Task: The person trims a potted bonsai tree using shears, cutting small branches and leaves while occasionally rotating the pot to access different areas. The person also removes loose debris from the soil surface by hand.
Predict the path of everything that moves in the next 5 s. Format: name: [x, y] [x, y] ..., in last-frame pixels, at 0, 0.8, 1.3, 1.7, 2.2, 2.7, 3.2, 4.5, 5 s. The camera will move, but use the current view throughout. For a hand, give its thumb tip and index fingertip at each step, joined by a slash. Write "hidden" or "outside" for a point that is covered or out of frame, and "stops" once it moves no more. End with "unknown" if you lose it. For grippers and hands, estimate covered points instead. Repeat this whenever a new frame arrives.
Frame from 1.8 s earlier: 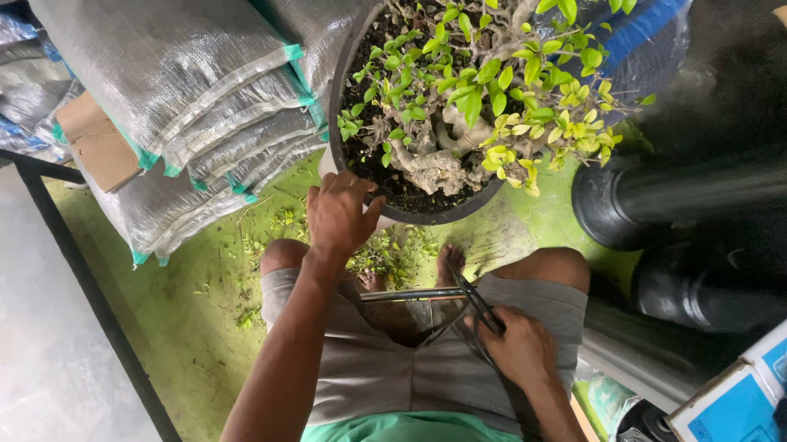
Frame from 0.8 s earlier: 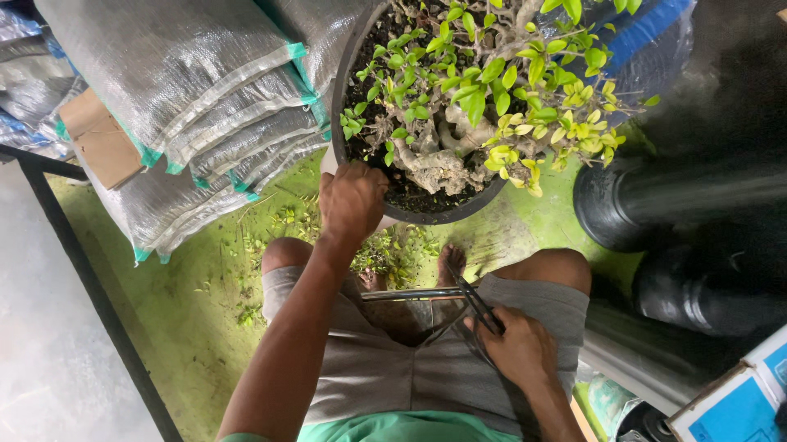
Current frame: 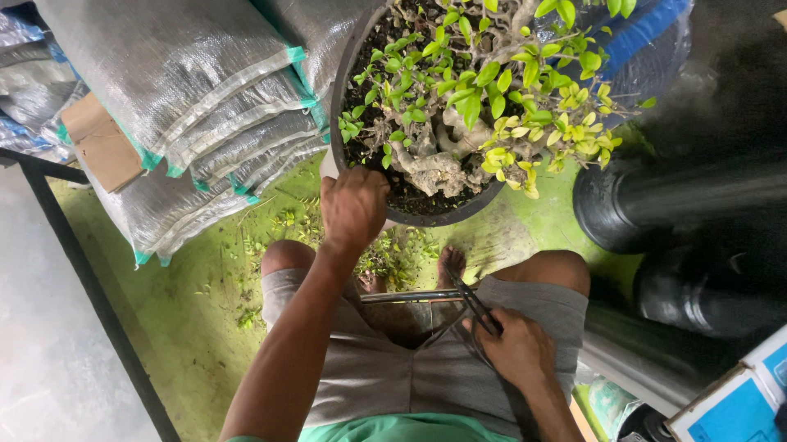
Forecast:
black metal bonsai shears: [476, 307] [476, 310] [476, 310] [475, 309] [475, 311] [476, 309] [461, 257] [442, 242] [427, 220]
left hand: [383, 181]/[377, 187] [399, 191]/[402, 202] [409, 196]/[406, 196] [379, 184]/[380, 188] [378, 216]/[368, 213] [375, 180]/[364, 187] [381, 185]/[369, 183] [367, 186]/[368, 181] [397, 210]/[360, 169]
right hand: [469, 324]/[491, 335] [467, 325]/[489, 332] [468, 324]/[490, 335] [468, 325]/[493, 335] [466, 325]/[486, 332] [469, 326]/[491, 337] [462, 285]/[486, 288] [445, 256]/[470, 267] [430, 240]/[449, 247]

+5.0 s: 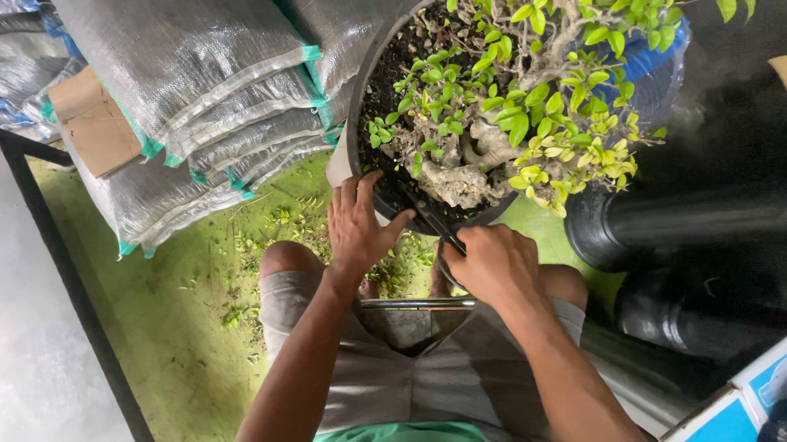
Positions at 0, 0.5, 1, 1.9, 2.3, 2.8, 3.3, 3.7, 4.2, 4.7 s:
black metal bonsai shears: [443, 230] [457, 244] [456, 244] [457, 258] [460, 289] [458, 304] [459, 306] [461, 307] [464, 309] [476, 322]
left hand: [411, 217]/[378, 174] [402, 185]/[390, 177] [401, 187]/[402, 184] [386, 196]/[385, 192] [344, 195]/[343, 197] [364, 158]/[350, 153] [368, 167]/[371, 161] [356, 147]/[351, 146] [374, 204]/[351, 197] [462, 257]/[465, 220]
right hand: [446, 250]/[463, 257] [465, 270]/[485, 277] [455, 272]/[485, 257] [456, 289]/[482, 269] [453, 315]/[488, 309] [453, 325]/[481, 316] [452, 325]/[480, 326] [456, 327]/[481, 328] [457, 328]/[479, 333] [470, 338]/[490, 343]

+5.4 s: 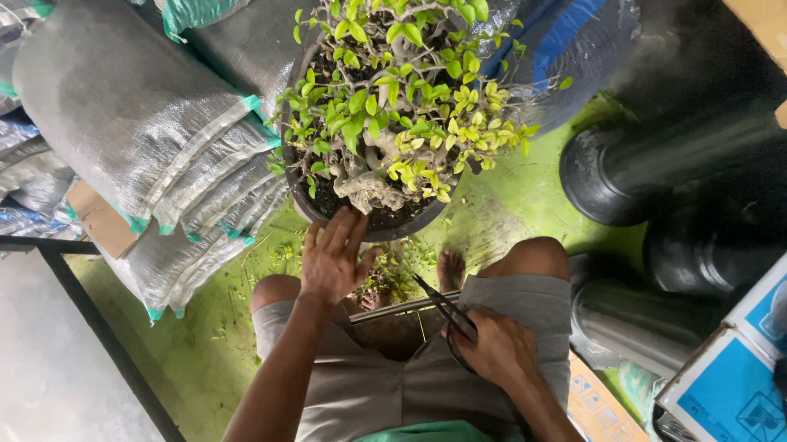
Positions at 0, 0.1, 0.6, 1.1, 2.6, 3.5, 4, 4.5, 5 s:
left hand: [378, 249]/[367, 217] [372, 247]/[347, 207] [386, 253]/[362, 215] [440, 247]/[438, 204] [384, 268]/[372, 228] [349, 216]/[336, 192] [351, 229]/[360, 242] [299, 211]/[304, 221] [334, 224]/[319, 225]

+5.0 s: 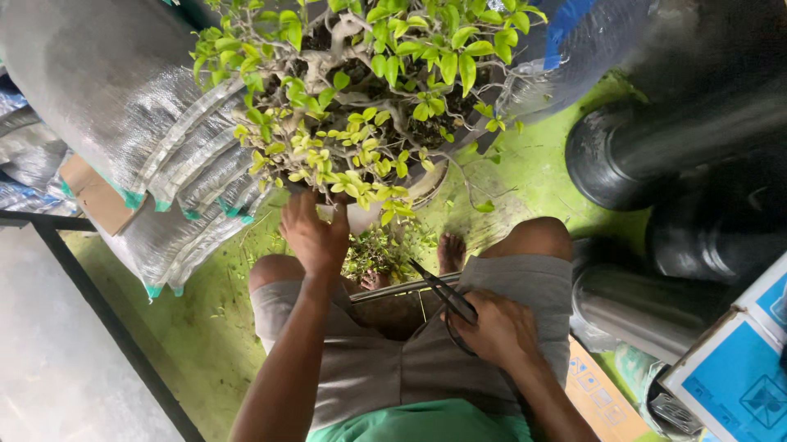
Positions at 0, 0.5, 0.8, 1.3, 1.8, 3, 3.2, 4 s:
left hand: [335, 200]/[319, 200] [363, 204]/[315, 186] [352, 192]/[329, 180] [352, 186]/[350, 179] [365, 184]/[349, 177] [363, 182]/[354, 176] [341, 181]/[333, 181] [348, 198]/[338, 181]

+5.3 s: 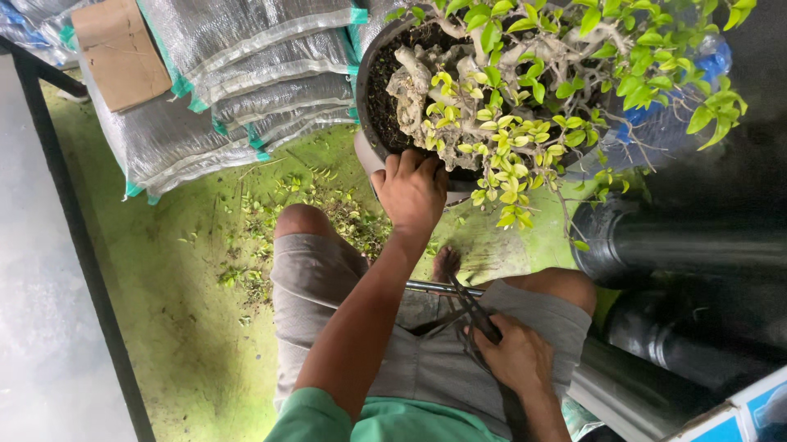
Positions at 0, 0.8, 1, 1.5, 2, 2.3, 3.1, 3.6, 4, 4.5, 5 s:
potted bonsai tree: [480, 88] [480, 88] [480, 88] [480, 88] [480, 88] [480, 88] [480, 88] [480, 88] [480, 88] [499, 84] [507, 83]
left hand: [440, 169]/[433, 167] [424, 164]/[417, 156] [422, 153]/[424, 149] [430, 154]/[436, 158] [406, 198]/[395, 222] [405, 151]/[416, 148] [415, 142]/[421, 163] [436, 199]/[427, 169] [438, 197]/[426, 164] [419, 186]/[426, 181] [425, 174]/[369, 137]
right hand: [470, 330]/[490, 335] [467, 329]/[486, 336] [470, 332]/[491, 340] [470, 331]/[491, 342] [471, 332]/[488, 337] [466, 323]/[467, 330] [476, 325]/[478, 331] [482, 330]/[490, 343] [474, 327]/[485, 339] [479, 325]/[495, 343] [476, 326]/[481, 329]

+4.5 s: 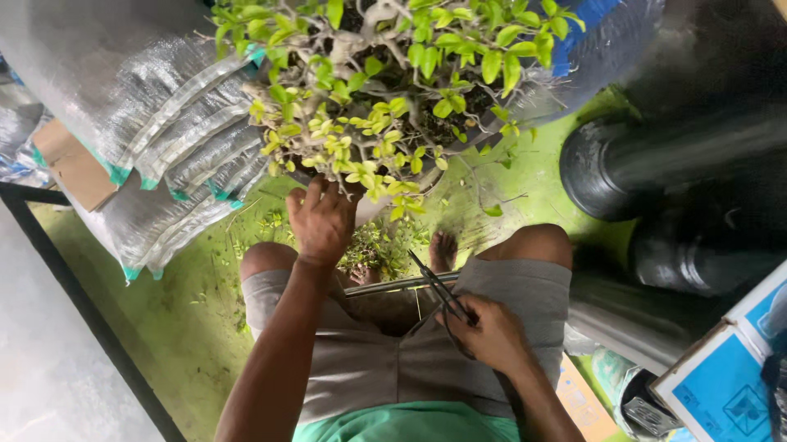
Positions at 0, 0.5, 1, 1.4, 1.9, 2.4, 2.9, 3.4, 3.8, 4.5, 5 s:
left hand: [346, 196]/[350, 190] [346, 183]/[284, 167] [325, 180]/[321, 149] [331, 169]/[329, 152] [329, 181]/[327, 155] [330, 152]/[326, 140] [310, 163]/[298, 159] [307, 157]/[334, 150] [348, 168]/[339, 146] [336, 170]/[324, 163] [317, 156]/[329, 156]
right hand: [440, 314]/[461, 327] [437, 316]/[448, 316] [436, 313]/[456, 319] [435, 313]/[453, 315] [435, 313]/[453, 317] [434, 314]/[452, 314] [435, 311]/[450, 311] [434, 314]/[447, 313] [434, 316]/[450, 313] stops

